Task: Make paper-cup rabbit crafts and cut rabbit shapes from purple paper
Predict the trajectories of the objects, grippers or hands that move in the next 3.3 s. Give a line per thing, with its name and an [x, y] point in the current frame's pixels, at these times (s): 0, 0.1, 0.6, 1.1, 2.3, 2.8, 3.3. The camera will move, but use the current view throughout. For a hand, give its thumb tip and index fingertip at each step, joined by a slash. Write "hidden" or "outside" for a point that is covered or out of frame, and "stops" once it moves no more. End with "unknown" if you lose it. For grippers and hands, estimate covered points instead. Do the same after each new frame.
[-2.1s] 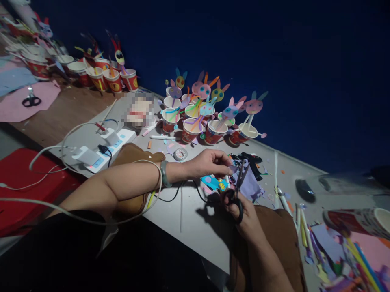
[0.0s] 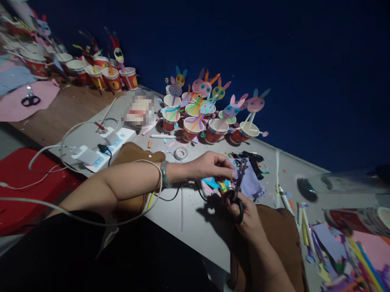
black scissors: [236, 192] [237, 192] [236, 193] [237, 191] [239, 199] [253, 194] [256, 197]
small purple paper piece: [235, 174] [235, 174] [235, 173] [234, 170] [228, 156] [179, 185] hidden
left hand: [243, 175]/[233, 174] [243, 175]/[232, 174] [243, 174]/[231, 172] [242, 173]/[230, 171] [229, 151]/[225, 155] [179, 183]/[179, 182] [171, 176]/[174, 178]
right hand: [231, 203]/[229, 207] [231, 203]/[229, 207] [230, 203]/[229, 208] [228, 202]/[228, 207] [223, 206]/[232, 204] [232, 200]/[235, 200] [234, 198]/[235, 199]

